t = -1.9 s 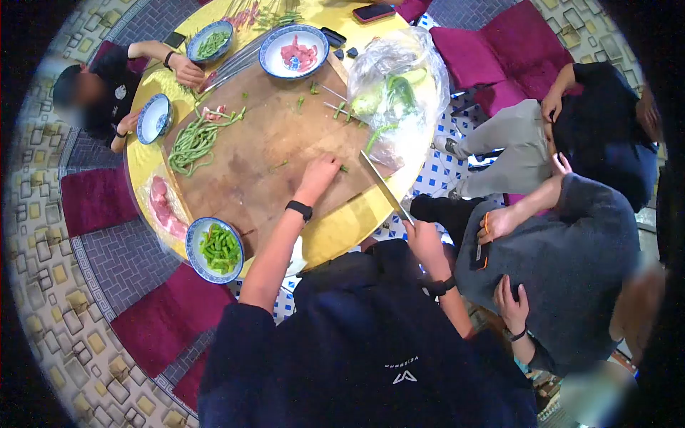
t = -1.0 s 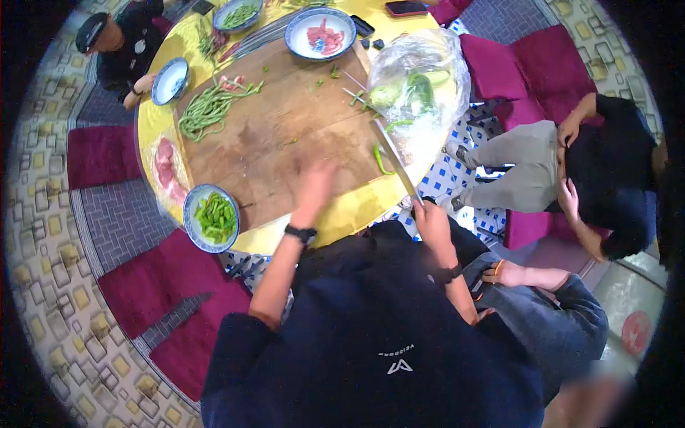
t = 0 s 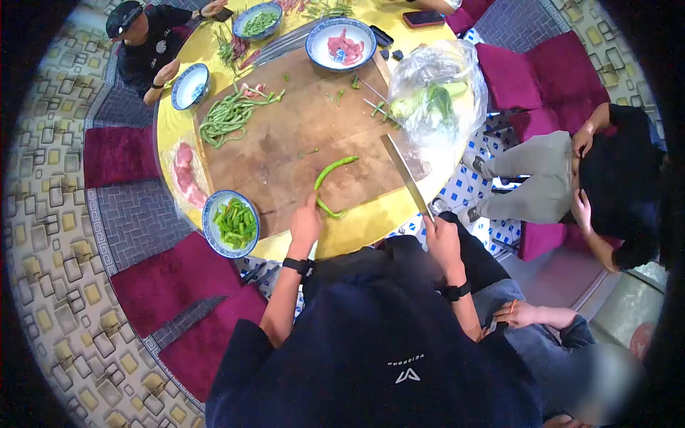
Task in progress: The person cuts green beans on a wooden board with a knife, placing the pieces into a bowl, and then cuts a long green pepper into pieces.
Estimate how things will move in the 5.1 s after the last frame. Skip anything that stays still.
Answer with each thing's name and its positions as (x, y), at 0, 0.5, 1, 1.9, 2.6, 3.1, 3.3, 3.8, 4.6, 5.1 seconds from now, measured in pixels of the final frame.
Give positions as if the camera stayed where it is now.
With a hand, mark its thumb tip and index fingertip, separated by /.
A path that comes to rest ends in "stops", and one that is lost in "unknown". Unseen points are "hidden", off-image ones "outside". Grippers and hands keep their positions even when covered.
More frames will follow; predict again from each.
steel cleaver: (406, 175) (409, 170) (378, 166) (366, 164) (352, 163) (346, 133) (342, 153) (346, 162) stops
long curved green pepper: (319, 184) (311, 174) (329, 175) (320, 175) (314, 169) (310, 185) (310, 188) (315, 179) (304, 183) (303, 183)
left hand: (317, 208)/(316, 192) (305, 201)/(315, 194) (335, 189)/(341, 181) (334, 192)/(335, 186) (335, 188)/(338, 181) (321, 192)/(321, 180) (328, 194)/(328, 187) (327, 190)/(329, 183) (322, 190)/(324, 185) (319, 195)/(323, 184)
right hand: (426, 218)/(432, 229) (428, 213)/(435, 224) (403, 202)/(413, 215) (385, 195)/(398, 207) (372, 195)/(387, 205) (370, 173)/(376, 164) (366, 191)/(373, 195) (362, 192)/(375, 203) (358, 201)/(372, 213) (359, 200)/(370, 212)

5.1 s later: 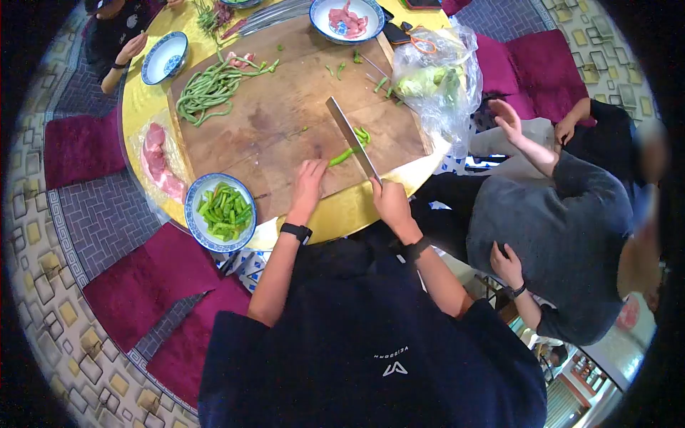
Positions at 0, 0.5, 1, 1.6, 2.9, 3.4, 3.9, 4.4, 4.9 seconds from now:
steel cleaver: (353, 140) (341, 146) (340, 147) (331, 145) (392, 172) (385, 163) (416, 171) (416, 163) (405, 146)
left hand: (322, 174)/(327, 163) (324, 170)/(327, 160) (324, 171)/(326, 166) (321, 172)/(321, 167) (368, 156)/(364, 151) (210, 211)/(205, 208) (375, 121)/(377, 105) (379, 99)/(374, 91) (287, 78)/(287, 72)
right hand: (371, 179)/(380, 191) (362, 181)/(373, 193) (361, 186)/(372, 198) (349, 181)/(362, 194) (407, 214)/(410, 223) (402, 199)/(405, 209) (429, 209)/(433, 220) (435, 197)/(438, 206) (429, 180)/(434, 190)

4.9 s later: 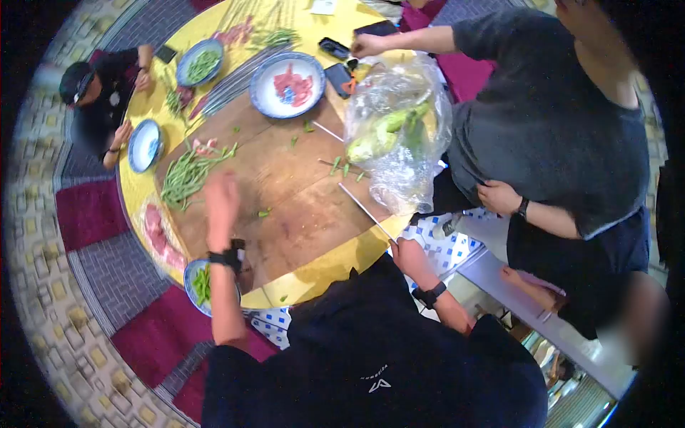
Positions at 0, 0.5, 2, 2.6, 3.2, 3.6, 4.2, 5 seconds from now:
steel cleaver: (366, 211) (356, 210) (346, 210) (354, 216) (358, 217) (356, 215) (365, 213) (357, 215)
long thin green peppers: hidden hidden hidden (414, 121) (287, 223) (294, 220) (302, 208) (304, 215)
left hand: (232, 181)/(233, 173) (433, 175)/(436, 155) (412, 133)/(410, 132) (424, 129)/(417, 131) (273, 250)/(274, 254) (302, 252)/(291, 241) (304, 231)/(296, 227) (299, 230)/(294, 226)

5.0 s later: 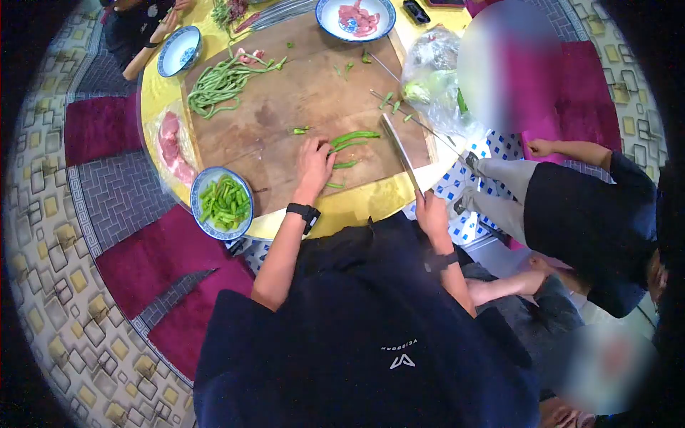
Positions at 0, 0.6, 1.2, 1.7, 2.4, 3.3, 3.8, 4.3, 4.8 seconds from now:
steel cleaver: (400, 153) (379, 134) (361, 123) (346, 138) (341, 134) (327, 146) (331, 148) (323, 150) (333, 157)
long thin green peppers: (347, 139) (354, 136) (345, 139) (347, 145) (339, 151) (332, 157) (326, 162) (325, 162) (327, 168)
left hand: (337, 154)/(332, 148) (350, 149)/(347, 145) (342, 151)/(343, 143) (336, 160)/(335, 157) (332, 171)/(333, 159) (332, 168)/(328, 165) (326, 173)/(323, 167) (322, 174)/(321, 168) (323, 179)/(322, 176)
right hand: (418, 192)/(424, 203) (397, 178)/(405, 192) (377, 162)/(388, 176) (371, 175)/(381, 186) (365, 171)/(377, 181) (350, 180)/(363, 192) (357, 187)/(369, 197) (345, 184)/(359, 194) (356, 197)/(368, 208)

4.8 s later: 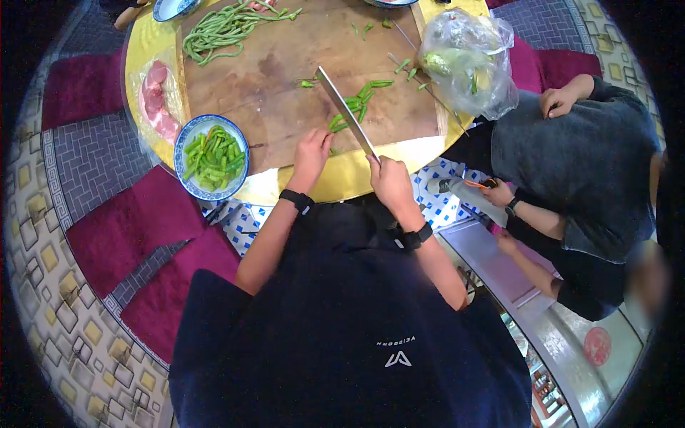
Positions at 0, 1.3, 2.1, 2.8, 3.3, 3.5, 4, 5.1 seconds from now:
steel cleaver: (347, 112) (328, 122) (416, 115) (402, 117) (377, 102) (365, 100) (218, 137) (384, 124)
blue-rimmed bowl of cut green peppers: (212, 157) (212, 157) (212, 157) (212, 157) (212, 157) (212, 157) (212, 157) (282, 59)
long thin green peppers: (335, 125) (331, 141) hidden hidden hidden hidden hidden hidden
pile of cut green pepper pieces: (359, 103) (359, 103) (362, 104) (369, 103) (368, 106) (360, 101) (218, 147) hidden
left hand: (330, 137)/(328, 133) (321, 137)/(319, 135) (372, 133)/(370, 86) (383, 103)/(378, 86) (387, 102)/(379, 91) (377, 101)/(373, 91) (215, 142)/(206, 143) (269, 90)/(268, 72)
right hand: (369, 157)/(379, 171) (356, 157)/(370, 168) (422, 158)/(422, 170) (410, 152)/(416, 150) (391, 143)/(385, 152) (383, 143)/(377, 148) (255, 161)/(264, 159) (397, 155)/(409, 167)

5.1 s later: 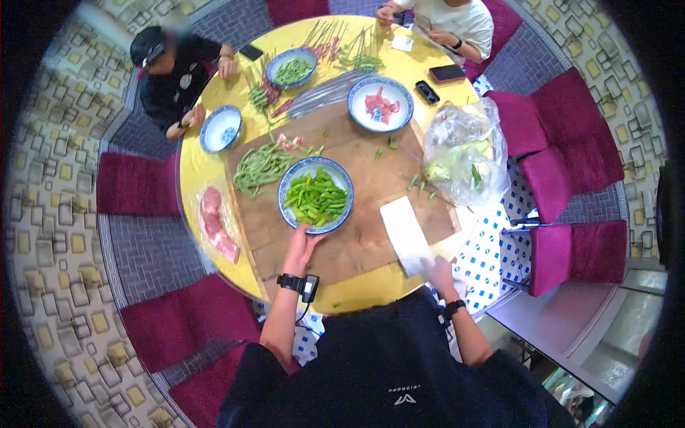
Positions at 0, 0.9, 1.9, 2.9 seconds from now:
blue-rimmed bowl of cut green peppers: (316, 196) (333, 166) (333, 162) (311, 131)
left hand: (310, 225)/(307, 209) (311, 230)/(321, 234) (331, 202)/(320, 195) (319, 153)/(324, 151)
right hand: (421, 260)/(433, 267) (464, 236)/(468, 241) (442, 266)/(449, 262) (496, 235)/(506, 244)

